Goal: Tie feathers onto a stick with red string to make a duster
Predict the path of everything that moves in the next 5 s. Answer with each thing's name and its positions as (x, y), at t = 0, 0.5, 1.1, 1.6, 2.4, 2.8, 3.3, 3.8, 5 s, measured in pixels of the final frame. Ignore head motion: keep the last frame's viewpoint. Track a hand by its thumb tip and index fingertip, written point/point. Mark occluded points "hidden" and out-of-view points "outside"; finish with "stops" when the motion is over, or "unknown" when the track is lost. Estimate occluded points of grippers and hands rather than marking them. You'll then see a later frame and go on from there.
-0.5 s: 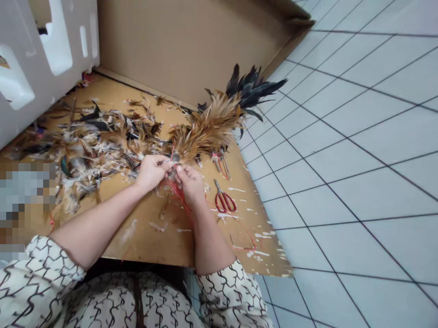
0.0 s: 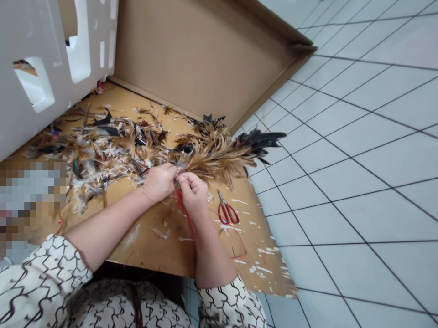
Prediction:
brown and black feather duster: (222, 157) (225, 172) (237, 170) (241, 168) (245, 212) (213, 78) (175, 78) (194, 75) (175, 79)
red binding string: (182, 199) (188, 191) (191, 183) (192, 173) (186, 199) (213, 189) (212, 259) (202, 196) (158, 174)
left hand: (172, 174)/(174, 178) (181, 183)/(182, 182) (185, 184)/(192, 178) (177, 178)/(183, 176) (169, 182)/(168, 180) (159, 145)/(155, 146) (145, 144)/(143, 142) (144, 148)/(142, 146) (149, 151)/(147, 150)
right hand: (180, 177)/(177, 182) (187, 173)/(186, 177) (193, 173)/(189, 174) (196, 171)/(193, 171) (281, 207)/(288, 214) (264, 232)/(270, 239) (281, 276)/(281, 284) (255, 239)/(257, 247) (185, 158)/(190, 166)

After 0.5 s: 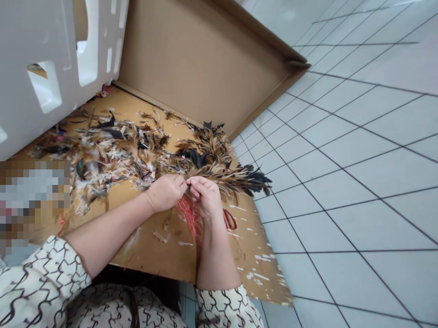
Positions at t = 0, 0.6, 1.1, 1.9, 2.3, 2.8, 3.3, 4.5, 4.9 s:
brown and black feather duster: (226, 179) (238, 177) (241, 175) (244, 218) (218, 91) (182, 89) (200, 87) (182, 88) (215, 114)
red binding string: (190, 196) (193, 188) (195, 178) (186, 204) (213, 195) (211, 264) (202, 201) (161, 178) (172, 187)
left hand: (182, 187)/(183, 187) (187, 189)/(193, 183) (179, 183)/(185, 181) (172, 186)/(171, 184) (164, 150)/(159, 150) (149, 149)/(148, 147) (148, 152)/(147, 150) (153, 155)/(152, 155) (172, 168)/(167, 166)
right hand: (190, 178)/(188, 182) (196, 178)/(192, 179) (198, 177)/(195, 176) (277, 214)/(285, 221) (262, 239)/(267, 245) (278, 281)/(277, 289) (253, 245)/(254, 253) (188, 164)/(192, 171) (174, 167)/(176, 173)

